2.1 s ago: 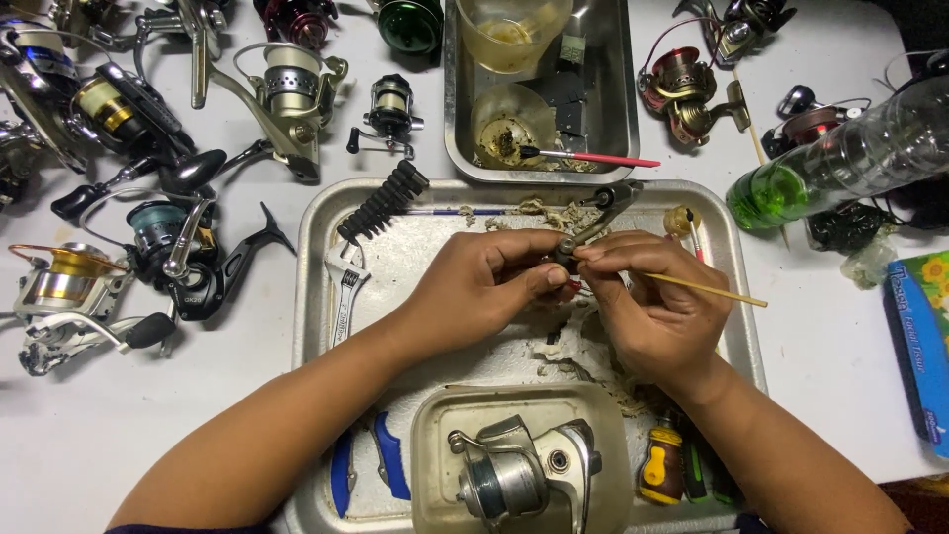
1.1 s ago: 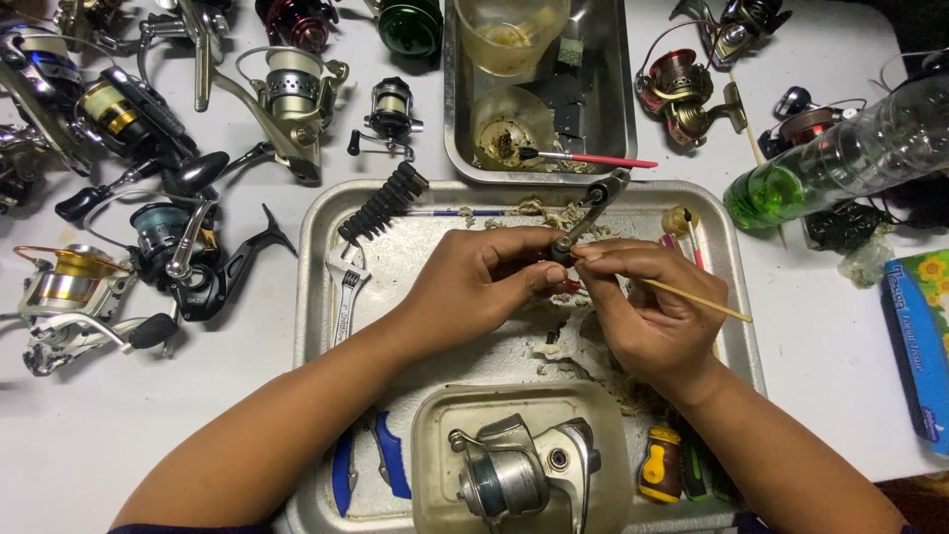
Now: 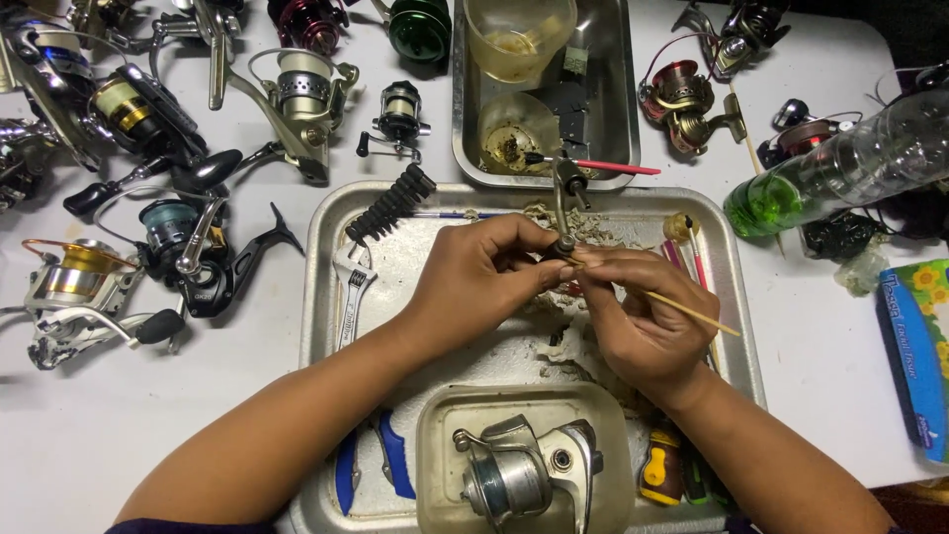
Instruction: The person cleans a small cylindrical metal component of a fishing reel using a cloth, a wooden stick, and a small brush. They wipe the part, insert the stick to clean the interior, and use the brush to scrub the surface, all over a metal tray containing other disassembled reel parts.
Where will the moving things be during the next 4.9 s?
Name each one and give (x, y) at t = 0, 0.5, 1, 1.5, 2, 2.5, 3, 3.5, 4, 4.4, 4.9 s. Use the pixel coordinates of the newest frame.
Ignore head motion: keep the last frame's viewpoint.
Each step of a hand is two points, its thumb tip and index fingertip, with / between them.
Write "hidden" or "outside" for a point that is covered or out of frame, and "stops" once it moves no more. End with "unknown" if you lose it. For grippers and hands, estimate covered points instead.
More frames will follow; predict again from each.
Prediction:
metal reel crank handle with black knob: (564, 202) (564, 202) (562, 202) (563, 198) (536, 197) (646, 235) (615, 214) (559, 254) (549, 235) (577, 249) (581, 286)
small dark cylindrical reel part: (564, 248) (564, 252) (559, 252) (546, 227) (515, 258) (484, 289) (453, 320) hidden hidden hidden (440, 293)
left hand: (561, 268)/(556, 240) (568, 274)/(558, 244) (560, 269)/(548, 244) (553, 254)/(554, 228) (511, 204)/(520, 215) (567, 290)/(576, 253) (471, 238)/(526, 165) (545, 308)/(550, 272) (529, 265)/(520, 272) (480, 298)/(490, 241) (436, 307)/(437, 293)
right hand: (578, 267)/(593, 275) (585, 268)/(602, 273) (568, 273)/(583, 277) (607, 261)/(613, 264) (640, 362)/(629, 334) (646, 271)/(615, 248) (625, 255)/(618, 231) (567, 295)/(550, 263) (552, 275)/(542, 241) (581, 252)/(566, 220) (604, 284)/(572, 266)

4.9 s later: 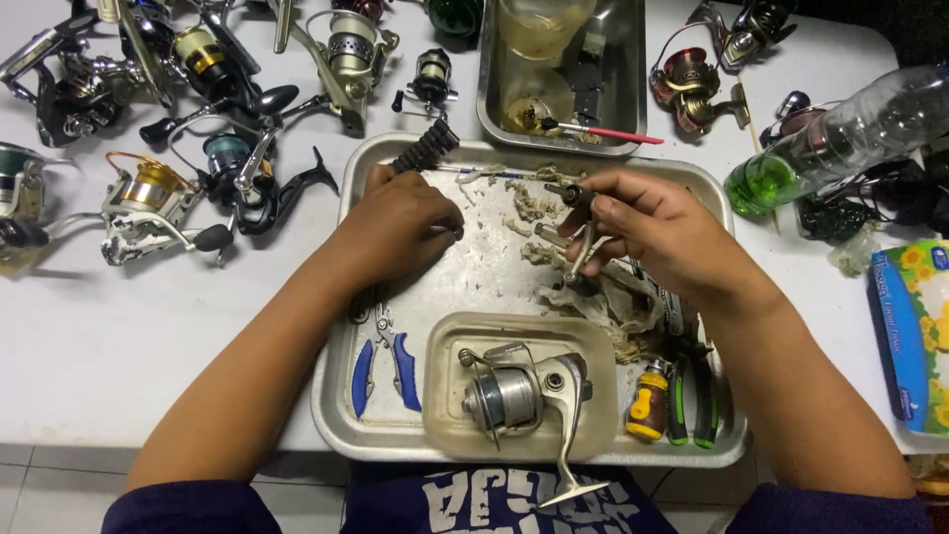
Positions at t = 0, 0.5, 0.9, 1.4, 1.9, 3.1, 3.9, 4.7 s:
metal reel crank handle with black knob: (583, 230) (528, 292) (514, 327) (534, 327) stops
small dark cylindrical reel part: (457, 231) (445, 210) (451, 197) (541, 157) (556, 147) (552, 154) outside (506, 4)
small red-handled brush: (601, 132) (601, 132) (601, 132) (601, 132) (601, 132) (601, 132) (595, 126) outside
left hand: (452, 242)/(454, 230) (444, 219)/(456, 205) (453, 217)/(459, 194) (545, 181)/(534, 150) (551, 157)/(554, 134) (546, 158)/(554, 138) outside (506, 20)/outside
right hand: (600, 208)/(575, 197) (538, 312)/(520, 286) (512, 340)/(512, 328) (571, 166)/(572, 142) (573, 144)/(571, 142) (569, 162)/(561, 157) (622, 128)/(624, 125) outside

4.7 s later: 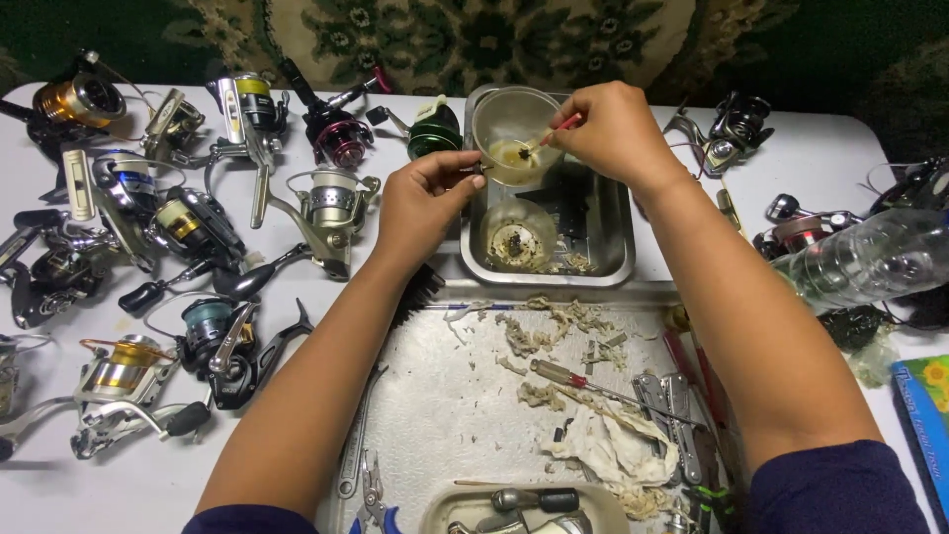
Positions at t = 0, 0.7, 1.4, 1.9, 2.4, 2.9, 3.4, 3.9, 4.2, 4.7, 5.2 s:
small dark cylindrical reel part: (479, 168) (521, 196) (527, 206) (529, 212) (525, 201) (525, 202) (524, 195) (522, 202) stops
small red-handled brush: (555, 132) (614, 168) (609, 191) (612, 206) (600, 204) (587, 211) (597, 211) (580, 218) (594, 209) (583, 222) (591, 214)
left hand: (481, 181)/(480, 156) (514, 216)/(513, 190) (523, 226)/(527, 190) (525, 222)/(525, 197) (522, 214)/(519, 193) (514, 205)/(512, 186) (517, 206)/(515, 189) (515, 209)/(513, 189) (518, 213)/(519, 194) stops
right hand: (551, 139)/(551, 134) (629, 165)/(631, 159) (627, 189)/(621, 180) (626, 204)/(618, 198) (611, 207)/(609, 198) (598, 218)/(593, 211) (604, 212)/(602, 210) (580, 216)/(580, 213) (598, 208)/(602, 206) (569, 224)/(584, 224) (592, 213)/(602, 219)

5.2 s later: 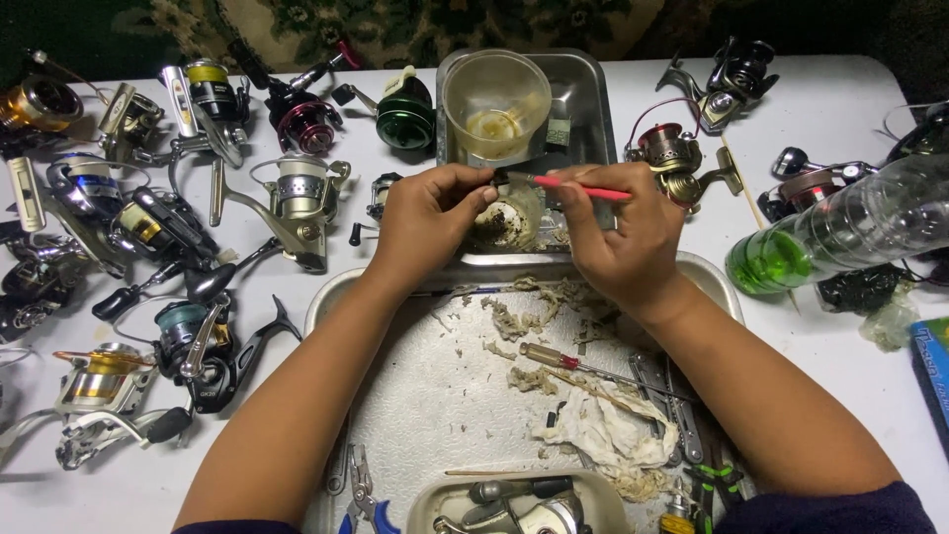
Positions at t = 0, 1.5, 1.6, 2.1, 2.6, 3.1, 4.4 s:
small dark cylindrical reel part: (497, 179) (487, 173) (488, 177) (503, 201) hidden hidden (516, 203)
thin wooden stick: hidden (724, 420) (724, 420) (724, 420) (724, 420) hidden (713, 166)
small red-handled brush: (566, 185) (591, 162) (601, 194) (587, 239) stops
left hand: (489, 189)/(493, 170) (484, 183)/(488, 161) (486, 189)/(491, 165) (505, 206)/(513, 186) (493, 195)/(509, 178) (479, 181)/(489, 164) (511, 221)/(520, 194)
right hand: (565, 184)/(578, 190) (600, 169)/(610, 156) (606, 208)/(616, 198) (647, 231)/(643, 223) (807, 377)/(779, 333) (727, 389)/(713, 372) (659, 192)/(657, 184)

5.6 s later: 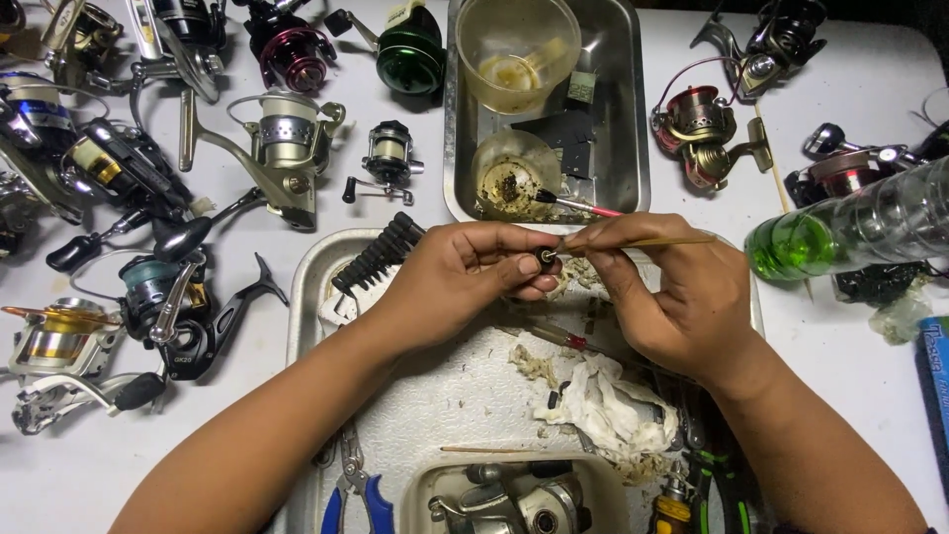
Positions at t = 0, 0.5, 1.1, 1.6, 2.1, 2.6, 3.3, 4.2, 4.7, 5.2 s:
thin wooden stick: (638, 245) (622, 244) (631, 255) (631, 269) (633, 268) (633, 273) (624, 261) (621, 262) stops
left hand: (537, 269)/(556, 243) (537, 268)/(552, 241) (538, 273)/(547, 245) (531, 266)/(539, 234) (533, 272)/(540, 239) (530, 268)/(555, 243) (536, 276)/(556, 235) (535, 269)/(542, 230) stops
right hand: (598, 249)/(591, 244) (590, 254)/(588, 239) (591, 260)/(590, 247) (583, 271)/(587, 257) (596, 270)/(598, 253) (583, 269)/(593, 254) (585, 262)/(586, 250) (581, 258)/(583, 247) (575, 267)/(580, 251) (579, 257)/(578, 251)

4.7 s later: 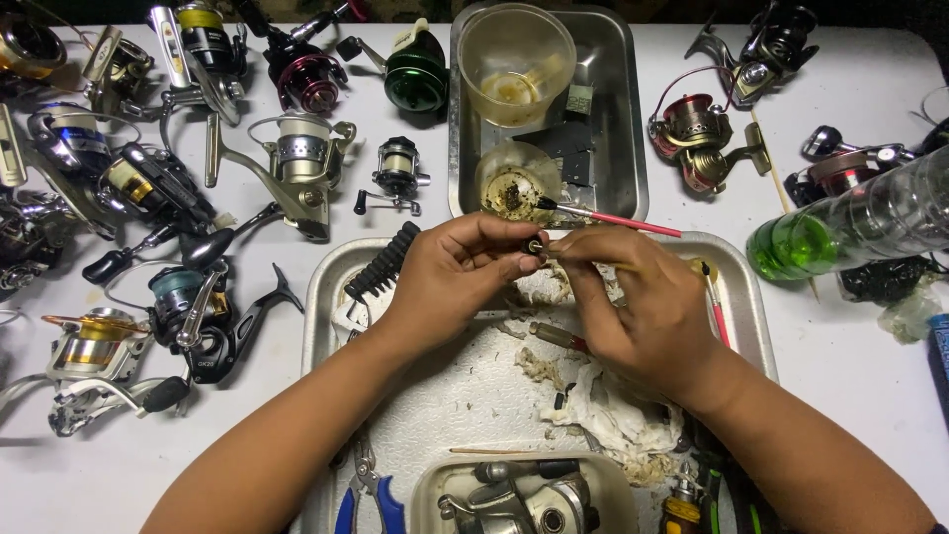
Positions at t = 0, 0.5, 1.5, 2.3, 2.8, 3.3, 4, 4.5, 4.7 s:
thin wooden stick: (608, 261) (608, 263) (606, 264) (608, 266) (619, 260) (619, 260) (623, 261) (626, 255) (622, 269)
left hand: (534, 266)/(536, 233) (532, 265)/(537, 234) (532, 265)/(536, 228) (530, 263)/(543, 226) (531, 263)/(547, 235) (529, 265)/(556, 243) (530, 261)/(552, 239) (529, 264)/(544, 234) (533, 270)/(537, 232)
right hand: (573, 268)/(576, 252) (575, 258)/(573, 251) (575, 257)/(574, 250) (578, 261)/(577, 253) (583, 257)/(587, 245) (584, 261)/(582, 251) (585, 254)/(585, 252) (598, 260)/(589, 256) (586, 259)/(583, 253)

